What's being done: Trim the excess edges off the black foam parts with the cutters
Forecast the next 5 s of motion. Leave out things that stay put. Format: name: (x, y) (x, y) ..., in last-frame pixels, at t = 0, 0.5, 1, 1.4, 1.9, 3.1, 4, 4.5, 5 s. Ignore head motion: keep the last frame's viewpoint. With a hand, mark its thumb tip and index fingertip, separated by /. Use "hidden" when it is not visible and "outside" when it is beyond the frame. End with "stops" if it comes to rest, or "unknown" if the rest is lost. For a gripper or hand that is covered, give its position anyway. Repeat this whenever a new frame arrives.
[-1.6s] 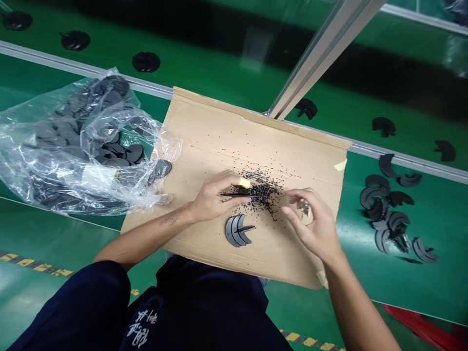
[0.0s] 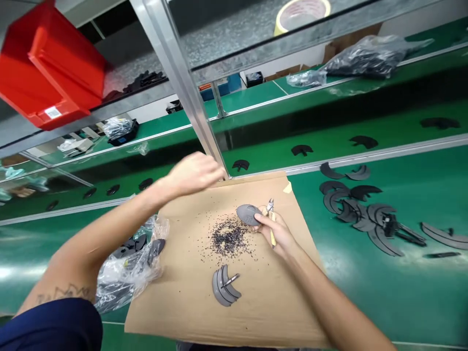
yellow-handled cutters: (271, 220) (271, 224) (230, 238) (226, 235) (222, 248) (221, 247) (222, 252) stops
black oval foam piece: (249, 214) (248, 219) (206, 245) (205, 236) (203, 245) (203, 247) (204, 249) (200, 253) (202, 253)
black ribbed part with stem: (241, 165) (254, 167) (212, 233) (210, 232) (206, 245) (206, 247) (206, 250) stops
left hand: (216, 166)/(212, 169) (248, 169)/(251, 166) (206, 223)/(210, 233) (207, 236)/(212, 224) (207, 249)/(209, 233) (207, 251)/(207, 232) (207, 253)/(208, 237) (209, 256)/(208, 240) (210, 254)/(207, 245)
right hand: (252, 213)/(259, 214) (251, 217)/(256, 216) (214, 237)/(218, 239) (214, 233)/(212, 231) (212, 244)/(207, 242) (210, 248)/(208, 244) (214, 249)/(209, 246) stops

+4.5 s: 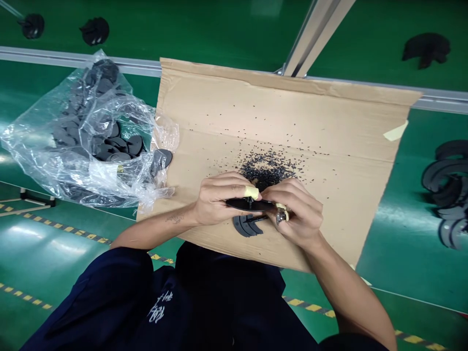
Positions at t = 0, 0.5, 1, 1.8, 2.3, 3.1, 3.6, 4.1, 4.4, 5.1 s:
yellow-handled cutters: (282, 214) (282, 214) (283, 213) (285, 229) (286, 222) (276, 206) (283, 222) (290, 224) (284, 220) (293, 203)
black oval foam piece: (247, 205) (249, 205) (250, 204) (254, 210) (253, 208) (250, 204) (250, 200) (250, 218) (242, 228) (252, 201)
black ribbed part with stem: (249, 201) (250, 202) (251, 201) (254, 206) (254, 205) (250, 202) (253, 197) (255, 215) (249, 223) (252, 191)
left hand: (262, 214)/(270, 196) (263, 212)/(264, 200) (262, 212)/(269, 197) (261, 217)/(267, 201) (262, 213)/(264, 201) (260, 203)/(263, 195) (265, 212)/(265, 193) (254, 213)/(259, 209) (258, 224)/(258, 220) (250, 209)/(265, 190)
right hand: (263, 201)/(260, 199) (261, 201)/(259, 200) (263, 200)/(262, 202) (273, 210)/(264, 206) (262, 211)/(260, 207) (256, 200)/(255, 198) (261, 204)/(260, 202) (263, 213)/(260, 210) (257, 224)/(256, 213) (261, 196)/(265, 193)

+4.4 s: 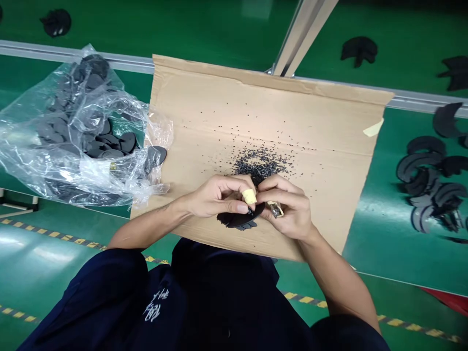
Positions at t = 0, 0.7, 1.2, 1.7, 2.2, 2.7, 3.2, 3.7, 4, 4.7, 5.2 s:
yellow-handled cutters: (276, 209) (284, 192) (283, 183) (270, 186) (268, 190) (292, 174) (278, 185) (273, 183) (272, 184) (300, 174) (314, 163)
black oval foam piece: (238, 217) (245, 194) (244, 183) (242, 187) (243, 193) (236, 166) (245, 177) (247, 187) (246, 185) (242, 174) (204, 13)
black ribbed part with stem: (244, 213) (245, 184) (246, 181) (244, 185) (245, 190) (245, 182) (246, 173) (248, 182) (246, 181) (223, 85) (204, 9)
left hand: (252, 212)/(252, 210) (244, 198)/(259, 182) (252, 188)/(259, 171) (251, 192)/(260, 173) (252, 196)/(260, 180) (240, 170)/(231, 153) (248, 181)/(248, 169) (250, 188)/(254, 177) (249, 187)/(254, 176) (227, 161)/(241, 155) (199, 27)/(205, 17)
right hand: (252, 213)/(250, 204) (255, 187)/(258, 184) (275, 181)/(270, 173) (270, 179)/(264, 175) (272, 181)/(268, 183) (276, 182)/(283, 157) (271, 192)/(270, 160) (271, 189)/(270, 170) (271, 189)/(268, 171) (287, 177)/(291, 156) (314, 164)/(318, 144)

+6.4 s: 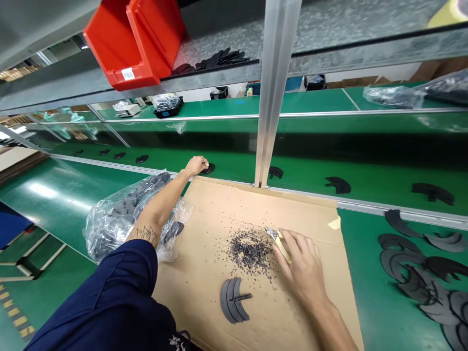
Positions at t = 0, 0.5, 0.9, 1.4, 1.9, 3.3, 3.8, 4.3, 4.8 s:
yellow-handled cutters: (279, 242) (277, 243) (278, 247) (281, 249) (250, 249) (309, 240) (287, 240) (278, 242) (265, 247)
black oval foam piece: (208, 168) (195, 172) (181, 177) stops
black ribbed part with stem: (208, 168) (195, 172) (181, 177) stops
dark grey ribbed part with stem: (234, 299) (234, 299) (234, 299) (234, 299) (234, 299) (255, 205) (274, 214) stops
black ribbed part with stem: (275, 172) (275, 172) (272, 174) (219, 169) (224, 248) (275, 247) (257, 243) (251, 246) (232, 259)
black oval foam piece: hidden hidden hidden hidden hidden hidden hidden (160, 210) (240, 244)
left hand: (211, 165)/(207, 166) (230, 157)/(228, 162) (271, 181)/(275, 172) (219, 161)/(228, 169) (236, 252)/(240, 232) (256, 201)/(261, 198) (234, 200)/(227, 205) (155, 213)/(160, 203) (230, 236)/(229, 228)
right hand: (276, 243)/(275, 227) (276, 244)/(275, 230) (277, 246)/(276, 234) (270, 244)/(272, 234) (232, 242)/(242, 237) (278, 235)/(287, 232) (262, 233)/(273, 232) (254, 235)/(265, 232) (243, 246)/(252, 242)

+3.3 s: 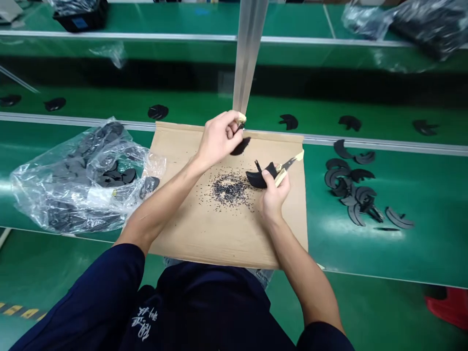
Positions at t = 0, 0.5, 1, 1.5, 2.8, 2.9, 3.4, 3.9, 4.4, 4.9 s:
yellow-handled cutters: (287, 167) (269, 170) (261, 173) (250, 179) (247, 185) (247, 185) (244, 187) (242, 193) (242, 188) (239, 191)
dark grey ribbed part with stem: (239, 143) (258, 153) stops
black ribbed part with stem: (260, 176) (237, 176) (234, 179) (219, 187) hidden hidden (217, 178) (209, 182) (208, 178) (206, 182)
black oval foam piece: hidden hidden (131, 166) (227, 182) (226, 188) (226, 188) (222, 190) (218, 192) (216, 189) (211, 190)
left hand: (240, 139)/(245, 134) (216, 143)/(210, 148) (126, 170)/(128, 159) (218, 175)/(215, 170) (223, 184)/(221, 177) (224, 185)/(223, 176) (224, 187)/(224, 181) (222, 195)/(223, 183) stops
right hand: (261, 167)/(268, 165) (247, 168)/(257, 167) (240, 171)/(249, 169) (231, 181)/(238, 178) (227, 183)/(235, 184) (227, 184)/(235, 184) (225, 188)/(231, 187) (223, 192)/(227, 191) (229, 190)/(230, 186) (236, 189)/(232, 183)

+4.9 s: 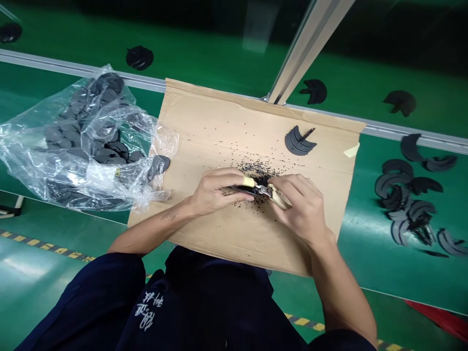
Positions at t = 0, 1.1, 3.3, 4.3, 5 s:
yellow-handled cutters: (272, 194) (258, 228) (298, 186) (270, 206) (265, 210)
black ribbed part with stem: (240, 188) (253, 192) (212, 62) (203, 64) hidden
black oval foam piece: (238, 191) (252, 195) (213, 65) (203, 64) hidden
black ribbed part with stem: (314, 91) (314, 91) (314, 91) (249, 190) (248, 193)
left hand: (255, 197)/(256, 184) (240, 183)/(256, 184) (293, 74)/(293, 77) (195, 66)/(200, 58) unknown
right hand: (269, 191)/(264, 182) (267, 212)/(258, 210) (298, 181)/(294, 179) (267, 196)/(259, 198) (266, 203)/(254, 200)

